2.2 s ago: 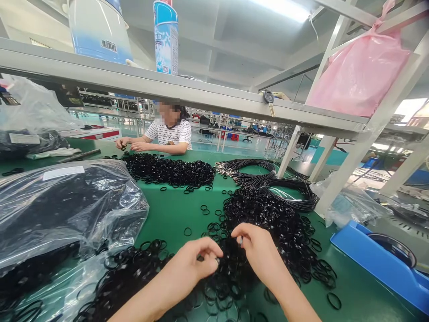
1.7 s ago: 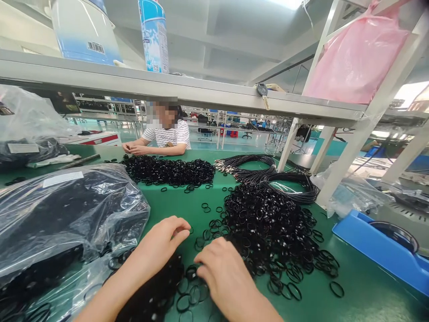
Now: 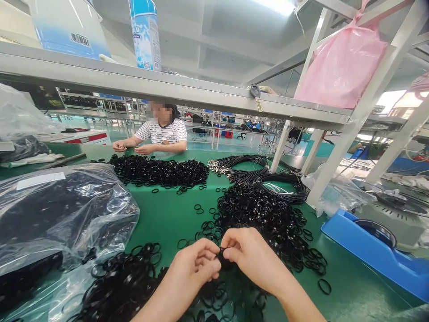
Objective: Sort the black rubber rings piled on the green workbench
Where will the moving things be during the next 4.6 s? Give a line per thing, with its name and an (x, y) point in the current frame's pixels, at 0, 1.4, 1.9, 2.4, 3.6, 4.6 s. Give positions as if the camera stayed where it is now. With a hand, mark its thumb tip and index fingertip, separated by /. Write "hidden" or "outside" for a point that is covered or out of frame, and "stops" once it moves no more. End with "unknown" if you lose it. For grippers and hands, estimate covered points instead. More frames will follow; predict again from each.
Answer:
black rubber ring: (221, 252) (236, 234) hidden hidden hidden hidden
left hand: (220, 264)/(221, 259) (215, 256)/(212, 263) (206, 253)/(215, 257) (213, 246)/(213, 255) (213, 255)/(219, 254) (203, 248)/(217, 245)
right hand: (232, 251)/(224, 256) (241, 231)/(230, 232) (214, 320)/(207, 306) (230, 243)/(226, 246) (243, 243)/(233, 246) (235, 231)/(231, 231)

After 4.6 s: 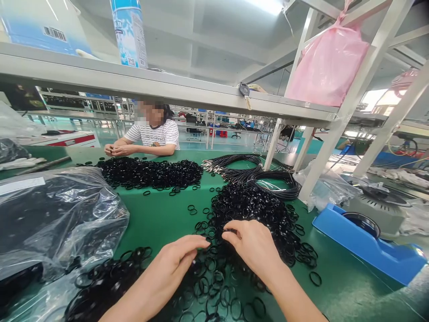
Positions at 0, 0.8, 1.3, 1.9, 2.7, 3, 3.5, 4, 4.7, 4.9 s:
handful of black rubber rings: hidden (162, 275) (187, 263) (182, 276) (183, 273) (177, 271) (180, 273) (180, 268) (182, 271) (183, 272)
left hand: (195, 250)/(209, 246) (163, 297)/(176, 264) (200, 243)/(199, 247) (200, 238)/(205, 256) (205, 243)/(197, 265) (197, 235)/(206, 246) (204, 244)/(204, 248) (205, 248)/(199, 259) (203, 255)/(199, 262) (197, 236)/(204, 244)
right hand: (228, 231)/(224, 231) outside/(175, 300) (200, 254)/(198, 246) (206, 258)/(200, 261) (216, 239)/(209, 239) (204, 252)/(200, 248) (202, 260)/(198, 254) (202, 258)/(197, 254) (225, 241)/(213, 238) (215, 250)/(206, 246)

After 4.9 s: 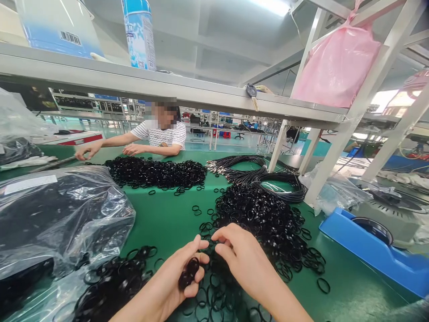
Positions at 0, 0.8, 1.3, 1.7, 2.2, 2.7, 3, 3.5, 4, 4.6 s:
black rubber ring: hidden (212, 246) (226, 241) hidden hidden hidden hidden hidden hidden hidden
black rubber ring: hidden hidden (199, 250) (201, 246) (205, 252) (199, 252) (206, 258) stops
left hand: (203, 237)/(210, 245) (209, 244)/(209, 250) (207, 247)/(207, 245) (210, 246)/(211, 242) (214, 252)/(214, 253) (207, 245)/(206, 246) (216, 251)/(211, 253) (213, 256)/(205, 267) (212, 253)/(204, 262) (206, 255)/(208, 262)
right hand: (221, 251)/(212, 247) (222, 247)/(210, 245) (230, 242)/(220, 242) (243, 258)/(233, 261) (223, 253)/(214, 250) (223, 241)/(216, 238) (220, 244)/(212, 242) (239, 224)/(229, 225) (227, 246)/(218, 246) (224, 254)/(213, 257)

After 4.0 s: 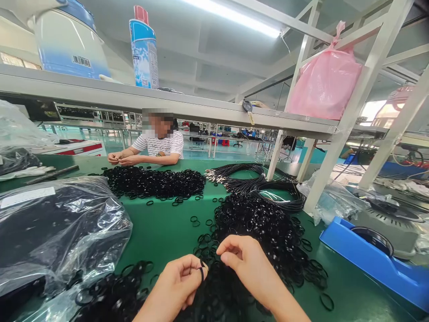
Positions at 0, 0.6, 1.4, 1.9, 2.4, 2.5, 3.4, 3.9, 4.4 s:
black rubber ring: (202, 274) (202, 274) (205, 271) (197, 255) (201, 259) (199, 256) (191, 253) (205, 274) (204, 265)
left hand: (211, 268)/(203, 278) (206, 270)/(208, 277) (213, 270)/(210, 265) (205, 258)/(203, 259) (209, 261)/(208, 259) (209, 261)/(207, 257) (199, 248)/(199, 246) (216, 269)/(210, 267) (209, 262)/(209, 273)
right hand: (226, 260)/(217, 260) (223, 268)/(212, 272) (222, 262)/(214, 267) (209, 265)/(209, 270) (216, 272)/(214, 278) (217, 273)/(213, 276) (224, 264)/(218, 267) (225, 258)/(215, 260) (217, 260)/(204, 263)

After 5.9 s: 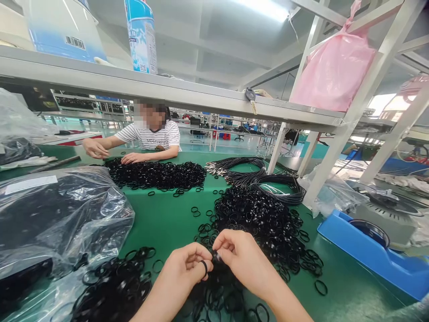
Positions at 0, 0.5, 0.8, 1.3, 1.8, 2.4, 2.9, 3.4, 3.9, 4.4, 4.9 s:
handful of black rubber rings: hidden hidden hidden hidden hidden (196, 254) (208, 252) (203, 252) (201, 244) (201, 245) (201, 249)
left hand: (207, 267)/(211, 265) (209, 260)/(209, 270) (205, 259)/(207, 264) (208, 303)/(211, 293) (153, 247)/(157, 240) (205, 240)/(203, 242) (212, 236)/(208, 250) (212, 249)/(209, 241) (205, 239)/(202, 241) (206, 240)/(207, 238) (207, 247)/(208, 244)
right hand: (224, 253)/(214, 255) (219, 254)/(205, 252) (228, 233)/(220, 235) (218, 247)/(209, 257) outside (238, 260)/(223, 262) (219, 244)/(212, 246) (213, 251)/(208, 249) (214, 245)/(210, 243) (220, 242)/(212, 236) (224, 246)/(213, 242)

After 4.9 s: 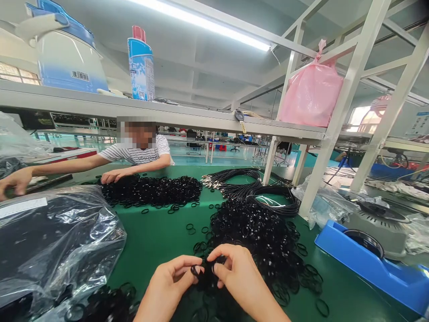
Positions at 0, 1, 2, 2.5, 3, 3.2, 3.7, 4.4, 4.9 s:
black rubber ring: hidden hidden hidden (186, 260) (184, 272) (184, 279) (192, 268) (191, 277) (194, 276)
left hand: (203, 269)/(204, 265) (184, 297)/(203, 265) (135, 280)/(137, 270) (190, 266)/(189, 271) (196, 257)/(194, 272) (196, 268)/(198, 256) (201, 262)/(205, 268) (205, 270)/(200, 280) (204, 267)/(201, 283)
right hand: (221, 267)/(209, 263) (224, 274)/(207, 285) (216, 279)/(206, 286) (192, 287)/(186, 265) (199, 281)/(195, 274) (215, 268)/(207, 257) (213, 273)/(205, 258) (206, 271)/(200, 277) (208, 270)/(210, 263)

